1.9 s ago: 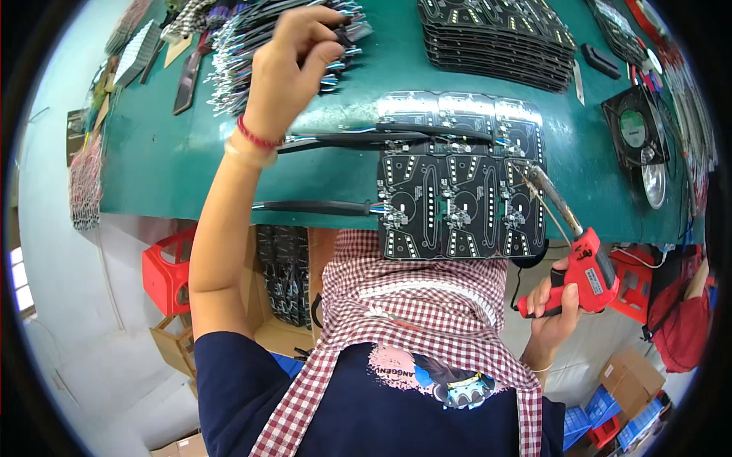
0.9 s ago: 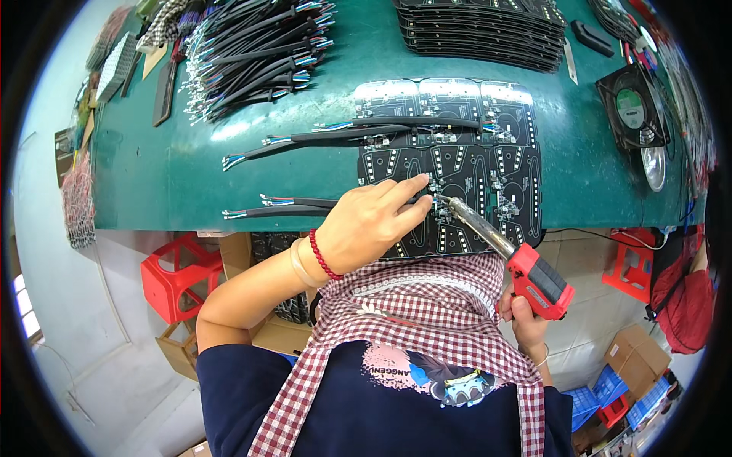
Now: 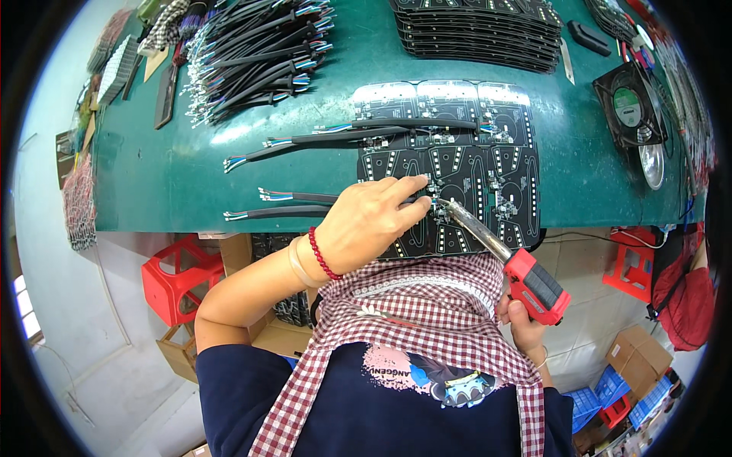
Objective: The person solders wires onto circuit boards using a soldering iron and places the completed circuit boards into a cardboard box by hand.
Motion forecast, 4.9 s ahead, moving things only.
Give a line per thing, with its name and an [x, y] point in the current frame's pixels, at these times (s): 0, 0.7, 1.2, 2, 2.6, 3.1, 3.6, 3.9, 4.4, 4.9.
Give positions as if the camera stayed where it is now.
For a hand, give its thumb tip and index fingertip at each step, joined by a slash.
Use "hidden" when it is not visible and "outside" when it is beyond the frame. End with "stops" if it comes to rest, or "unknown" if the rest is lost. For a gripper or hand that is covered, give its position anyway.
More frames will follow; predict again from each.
red soldering gun: [523, 270] [527, 268] [521, 272] [521, 274] [538, 271] [532, 264] [537, 254] [537, 254] [554, 250] [581, 249]
left hand: [402, 215]/[425, 201] [400, 217]/[425, 203] [402, 220]/[423, 203] [403, 220]/[422, 203] [404, 220]/[423, 204] [403, 218]/[423, 207] [403, 220]/[422, 205] [404, 221]/[422, 207] [403, 219]/[420, 204] [286, 74]/[283, 62]
right hand: [506, 303]/[504, 296] [515, 304]/[511, 282] [504, 306]/[504, 303] [504, 306]/[510, 297] [522, 304]/[519, 280] [521, 298]/[520, 278] [529, 290]/[522, 276] [529, 290]/[523, 280] [545, 288]/[536, 265] [571, 284]/[559, 261]

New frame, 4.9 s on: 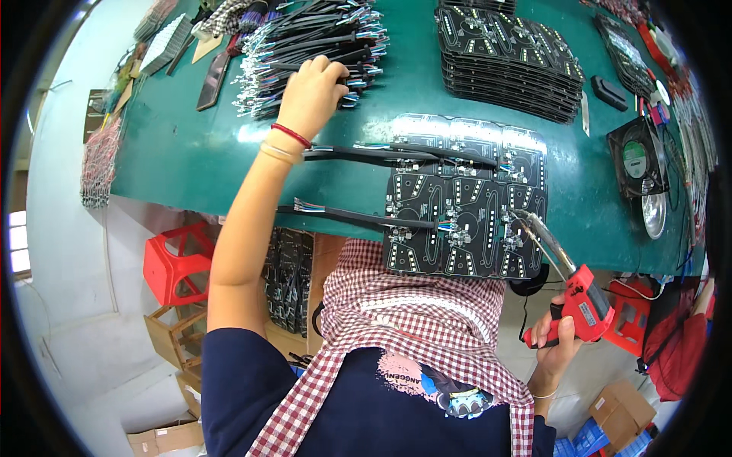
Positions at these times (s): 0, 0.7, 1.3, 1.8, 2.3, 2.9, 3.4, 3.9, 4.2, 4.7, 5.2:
red soldering gun: [581, 287] [587, 300] [561, 303] [545, 313] [542, 318] [545, 314] [543, 316] [552, 313] [547, 313] [560, 310] [556, 307]
black sleeved cable with colored wires: hidden [416, 210] [412, 224] stops
left hand: [344, 88]/[343, 76] [470, 238]/[494, 232] [468, 241]/[491, 231] [470, 243]/[491, 231] [472, 243]/[493, 230] [471, 244]/[491, 230] stops
right hand: [569, 317]/[559, 297] [574, 329]/[565, 308] [546, 333]/[543, 315] [525, 338]/[524, 339] [522, 340]/[522, 341] [526, 338]/[524, 341] [521, 341]/[521, 339] [536, 341]/[535, 319] [530, 340]/[527, 326] [544, 338]/[541, 320] [542, 335]/[540, 319]

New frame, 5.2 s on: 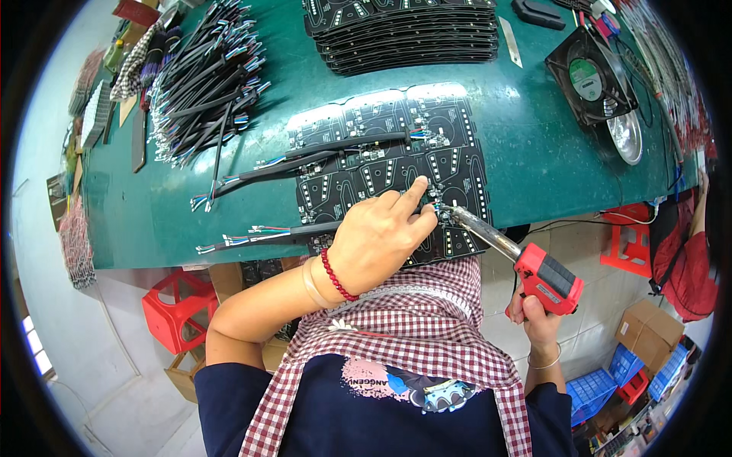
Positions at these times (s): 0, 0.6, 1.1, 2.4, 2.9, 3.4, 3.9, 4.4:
red soldering gun: [534, 264] [544, 255] [534, 257] [546, 244] [584, 243] [599, 240] [625, 249] [638, 194]
black circuit board panel: [397, 211] [397, 211] [397, 211] [397, 211] [398, 208] [382, 145] [376, 162] [111, 308]
black circuit board panel: [381, 130] [381, 130] [381, 130] [381, 130] [381, 130] [390, 142] [401, 158] [119, 311]
black sleeved cable with colored wires: [337, 226] [339, 226] [338, 225] [339, 226] [345, 223] [313, 158] hidden hidden
left hand: [407, 227]/[426, 210] [407, 226]/[427, 209] [408, 225]/[427, 208] [408, 224]/[426, 209] [394, 271]/[419, 188] [387, 184]/[395, 95] [372, 151]/[348, 104] [84, 339]/[71, 319]
right hand: [524, 299]/[520, 279] [540, 292]/[528, 270] [530, 291]/[524, 275] [546, 278]/[533, 269] [583, 275]/[559, 259] [593, 273]/[570, 252] [616, 267]/[598, 244] [629, 218]/[607, 191]

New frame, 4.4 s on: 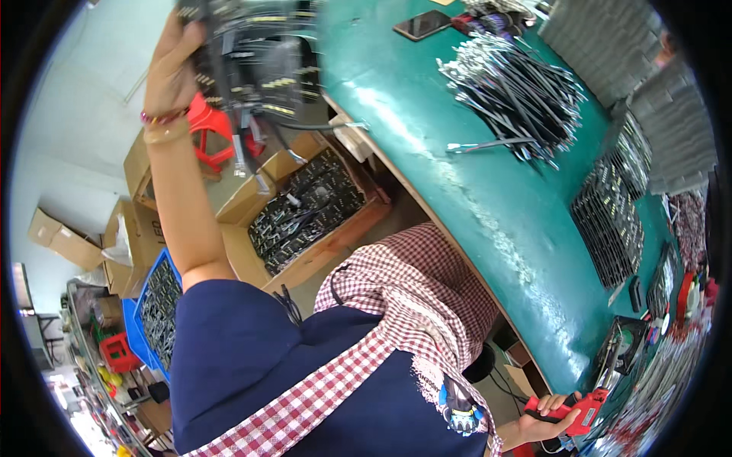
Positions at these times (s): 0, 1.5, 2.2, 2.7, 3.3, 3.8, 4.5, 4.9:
red soldering gun: [592, 403] [588, 381] [550, 432] [551, 433] [548, 437] [551, 442] stops
black circuit board panel: [618, 215] [618, 215] [618, 215] [623, 221] [613, 278] [546, 298] [548, 264] [548, 264]
black circuit board panel: hidden hidden hidden hidden [640, 245] [640, 245] [614, 215] [580, 320]
left hand: [196, 24]/outside [283, 149]/[283, 146] [609, 235]/[606, 249] [609, 213]/[606, 234] [610, 241]/[605, 257] [578, 281]/[577, 263] [581, 216]/[600, 195] [553, 324]/[575, 297]
right hand: [580, 410]/[581, 391] [573, 393]/[571, 374] [533, 439]/[538, 421] [536, 439]/[540, 423] [536, 441]/[540, 425] [537, 446]/[544, 430] stops

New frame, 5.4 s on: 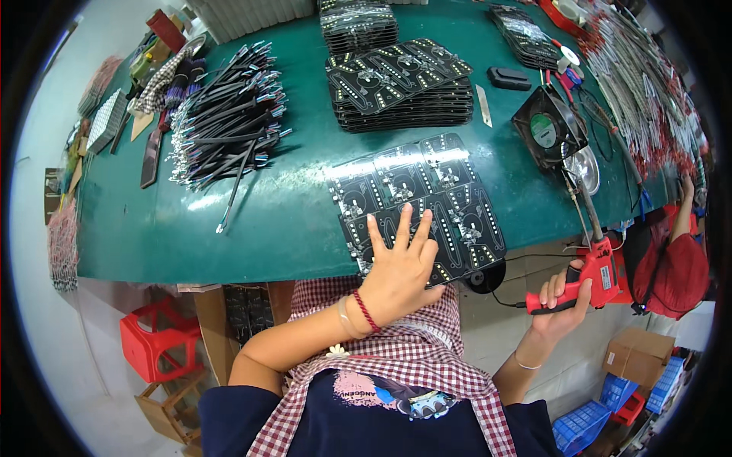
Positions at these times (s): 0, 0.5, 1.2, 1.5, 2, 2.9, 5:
red soldering gun: [599, 259] [590, 251] [586, 246] [586, 241] [585, 238] [545, 207] [417, 222]
black circuit board panel: [426, 238] [406, 234] [396, 233] stops
black sleeved cable with colored wires: hidden hidden hidden hidden [215, 116] [240, 153] [265, 216]
left hand: [438, 287]/[426, 251] [414, 283]/[404, 246] [407, 280]/[397, 225] [265, 150]/[255, 140] [220, 106]/[218, 104] [266, 155]/[284, 140] [302, 208]/[317, 197]
right hand: [593, 280]/[577, 261] [583, 273]/[567, 253] [581, 266]/[563, 249] [580, 261]/[562, 245] [579, 261]/[560, 244] [546, 238]/[520, 227] [413, 256]/[414, 250]

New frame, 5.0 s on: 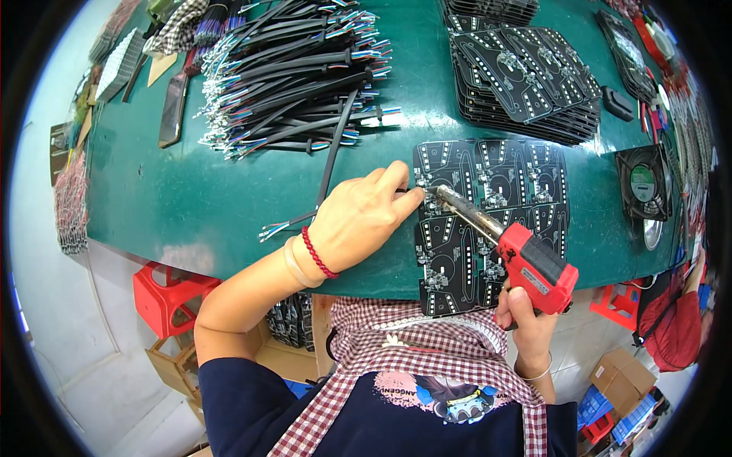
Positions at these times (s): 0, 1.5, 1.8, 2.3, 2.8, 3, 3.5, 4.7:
right hand: [513, 288]/[509, 274] [509, 289]/[504, 288] [523, 291]/[516, 272] [514, 293]/[509, 279] [511, 289]/[507, 285] [517, 293]/[510, 277] [514, 293]/[508, 283] [530, 281]/[523, 273]

